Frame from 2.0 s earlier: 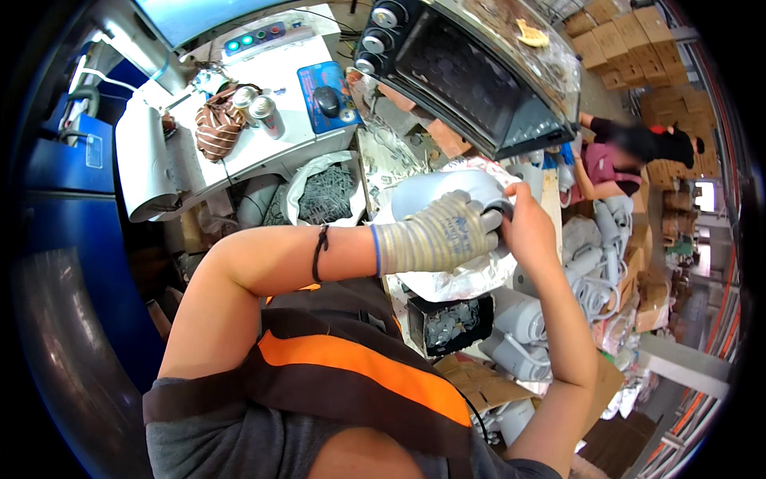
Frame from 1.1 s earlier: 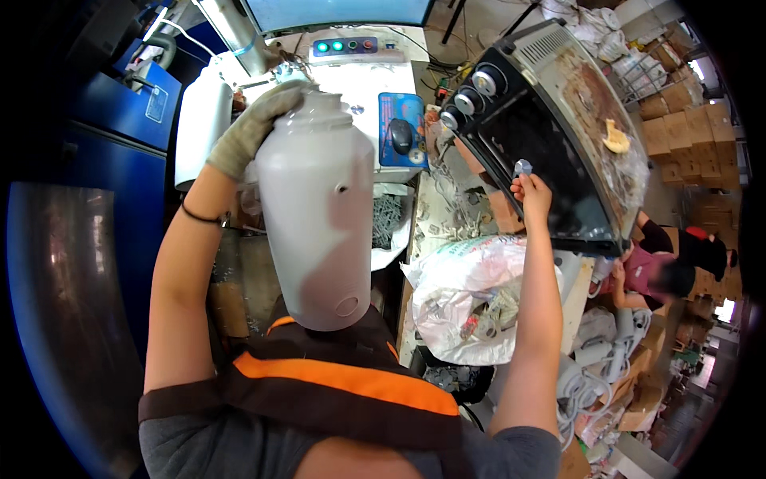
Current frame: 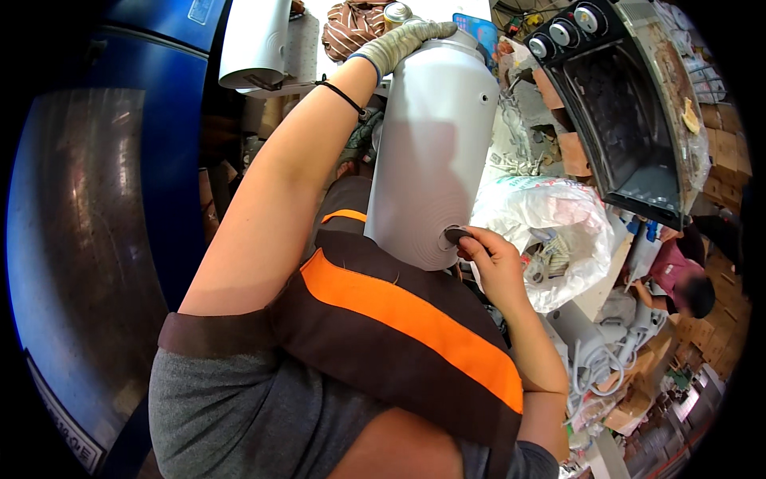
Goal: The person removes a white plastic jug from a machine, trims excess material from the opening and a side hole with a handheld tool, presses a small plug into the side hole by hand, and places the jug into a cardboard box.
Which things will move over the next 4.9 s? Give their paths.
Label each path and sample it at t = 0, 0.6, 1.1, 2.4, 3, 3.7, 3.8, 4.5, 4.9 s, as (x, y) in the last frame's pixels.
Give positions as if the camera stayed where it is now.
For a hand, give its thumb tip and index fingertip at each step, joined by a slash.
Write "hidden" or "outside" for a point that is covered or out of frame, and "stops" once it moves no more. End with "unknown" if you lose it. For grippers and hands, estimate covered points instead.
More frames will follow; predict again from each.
white plastic jug: (433, 150) (432, 156) (436, 154) (465, 143) (456, 155) (434, 147) (426, 143) (386, 86) (277, 10)
white plastic jug: (255, 42) (255, 42) (255, 42) (255, 42) (255, 42) (255, 42) (255, 42) (254, 28) (184, 149)
small gray round plug: (455, 236) (448, 245) (437, 252) (457, 252) (448, 262) (453, 238) (458, 234) hidden hidden
left hand: (454, 27)/(454, 39) (450, 27)/(450, 36) (454, 23)/(462, 37) outside outside (344, 1)/outside outside (237, 43)/(240, 44) (181, 209)/(190, 210)
right hand: (461, 241)/(460, 237) (453, 247)/(460, 243) (444, 250)/(461, 241) (482, 254)/(461, 222) (466, 271)/(460, 233) (459, 245)/(454, 229) (465, 246)/(458, 228) (464, 149)/(463, 152) (331, 44)/(341, 53)

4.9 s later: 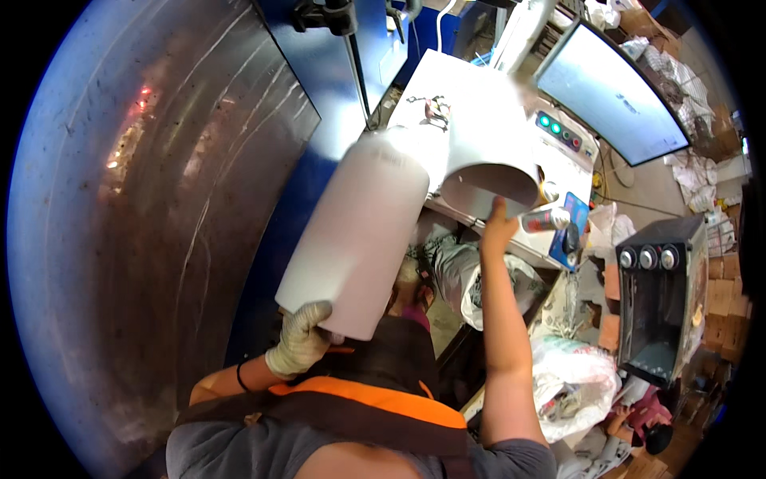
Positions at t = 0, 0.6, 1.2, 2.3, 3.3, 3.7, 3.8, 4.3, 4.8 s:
white plastic jug: (491, 146) (431, 135) (436, 139) (466, 131) stops
white plastic jug: (357, 237) (337, 279) (348, 284) (521, 390) (562, 475) (574, 471) (577, 467) (585, 442) (593, 438)
curved gray plastic handle: hidden hidden hidden hidden hidden outside outside (620, 426) (620, 391)
left hand: (331, 304)/(341, 309) (328, 311)/(335, 304) (340, 313)/(347, 311) (610, 322)/(604, 310) (573, 461)/(585, 456) (578, 457)/(594, 452) (574, 457)/(593, 452) (572, 445)/(593, 435) (584, 440)/(608, 427)
right hand: (498, 195)/(495, 203) (448, 191)/(466, 183) (455, 194)/(465, 182) (483, 452)/(501, 446) outside outside outside (583, 451)/(574, 450) (597, 423)/(590, 421)

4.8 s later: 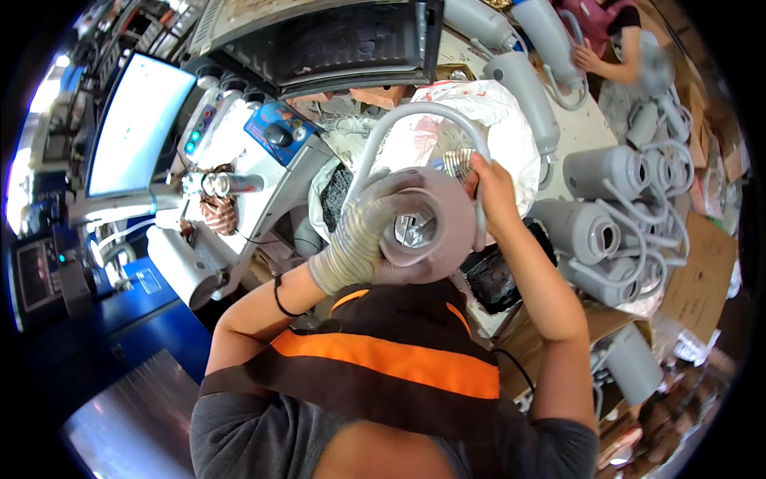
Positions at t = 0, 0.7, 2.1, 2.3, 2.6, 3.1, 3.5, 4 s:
white plastic jug: (421, 225) (502, 223) (590, 132) hidden hidden hidden hidden hidden
curved gray plastic handle: (425, 109) (459, 96) (631, 97) hidden hidden hidden hidden hidden
blue sliding machine door with window: (132, 413) (132, 413) (132, 413) (132, 413) outside (142, 474) outside outside
left hand: (413, 247)/(401, 196) (453, 175)/(463, 161) (315, 265)/(319, 264) (224, 289)/(224, 284) (105, 355)/(95, 365) (90, 335)/(96, 333) (150, 428)/(163, 428) outside
right hand: (474, 158)/(475, 164) (513, 234)/(545, 230) (608, 113)/(629, 109) (495, 106)/(497, 89) outside/(234, 478) outside (154, 400)/(156, 399) (189, 475)/(192, 474)

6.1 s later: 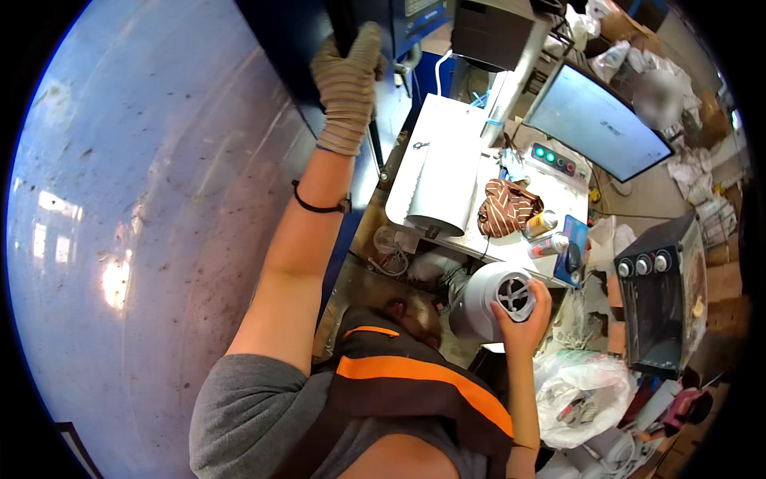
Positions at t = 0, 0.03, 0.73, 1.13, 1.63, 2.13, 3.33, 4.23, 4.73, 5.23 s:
white plastic jug: (491, 302) (492, 302) (530, 366) (517, 372) (521, 384) (527, 356) (572, 327) (613, 409) (609, 406) (600, 398)
red-handled trimming knife: hidden hidden (568, 392) (569, 408) (562, 419) (549, 414) (544, 399) hidden hidden hidden
blue sliding machine door with window: (156, 216) (163, 204) (385, 401) stops
left hand: (370, 26)/(368, 42) (369, 23)/(368, 38) (516, 399)/(547, 381) (523, 399)/(537, 386) (531, 413)/(543, 401) (527, 417)/(543, 404) (548, 372)/(568, 365) (597, 420)/(619, 410) (598, 420)/(598, 416) (594, 427)/(596, 424)
right hand: (496, 305)/(531, 283) (496, 305)/(531, 283) (566, 390)/(567, 391) (568, 419)/(568, 415) (560, 425)/(564, 425) (547, 423)/(550, 425) (549, 388)/(541, 399) (629, 405)/(625, 405) (611, 418)/(616, 419) (614, 419)/(626, 413)

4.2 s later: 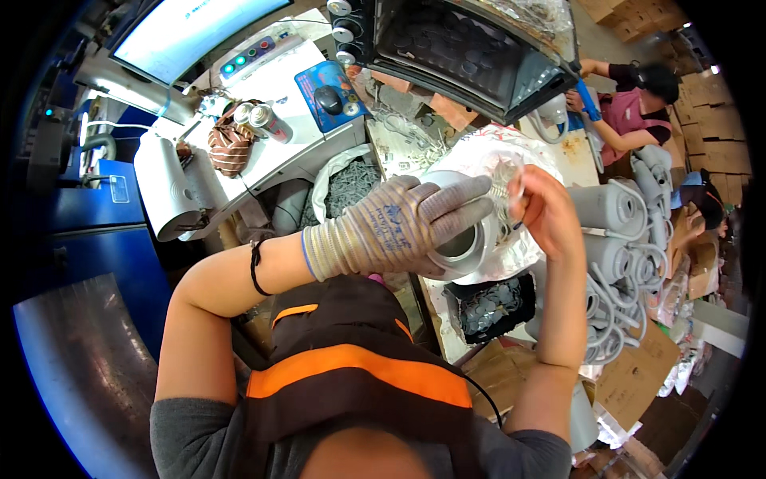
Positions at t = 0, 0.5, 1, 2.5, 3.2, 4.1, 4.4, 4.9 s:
white plastic jug: (452, 222) (457, 215) (448, 209) (285, 223) (314, 220) (312, 230) (308, 232) (303, 234)
small gray round plug: hidden hidden hidden (386, 214) (350, 274) (352, 294) (352, 304) (357, 303)
left hand: (438, 256)/(464, 215) (455, 250)/(455, 242) (477, 254)/(480, 246) (229, 125)/(250, 124) (258, 118)/(274, 120) (260, 129)/(272, 127) (256, 128)/(256, 132) (245, 130)/(254, 130)
right hand: (519, 179)/(512, 184) (485, 227)/(498, 223) (513, 215)/(524, 195) (387, 208)/(372, 196) (355, 275)/(357, 269) (355, 292)/(362, 286) (355, 299)/(369, 288) (351, 302)/(359, 261)

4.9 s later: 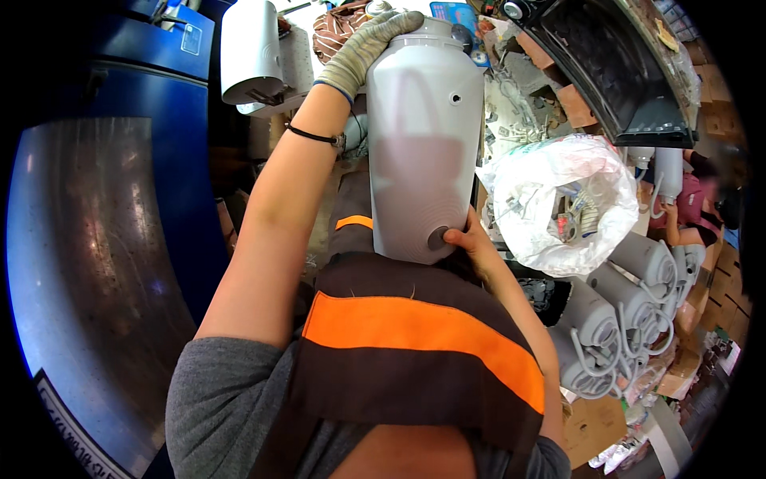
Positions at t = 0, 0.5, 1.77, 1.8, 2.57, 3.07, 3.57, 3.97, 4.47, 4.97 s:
white plastic jug: (253, 50) (253, 50) (253, 50) (253, 50) (253, 50) (253, 50) (199, 56) (222, 203) (246, 207) (267, 205)
white plastic jug: (424, 144) (429, 94) (425, 127) (424, 128) (407, 132) (396, 134) (319, 43) (251, 46) stops
small gray round plug: (439, 238) (472, 197) (468, 218) (468, 216) (465, 213) hidden hidden hidden hidden hidden
left hand: (412, 15)/(415, 21) outside (293, 19)/(336, 11) (292, 18)/(335, 9) (286, 33)/(311, 29) (306, 66)/(316, 73) (210, 92)/(200, 84) (226, 239)/(236, 233) (248, 233)/(259, 229) (267, 211)/(277, 211)
right hand: (441, 234)/(452, 197) (485, 197)/(471, 181) (472, 224)/(471, 219) (471, 221)/(470, 217) (473, 216)/(466, 216) (497, 170)/(486, 137) (402, 79)/(402, 64) (297, 63)/(298, 48) (300, 74)/(302, 56) (301, 148)/(315, 118)

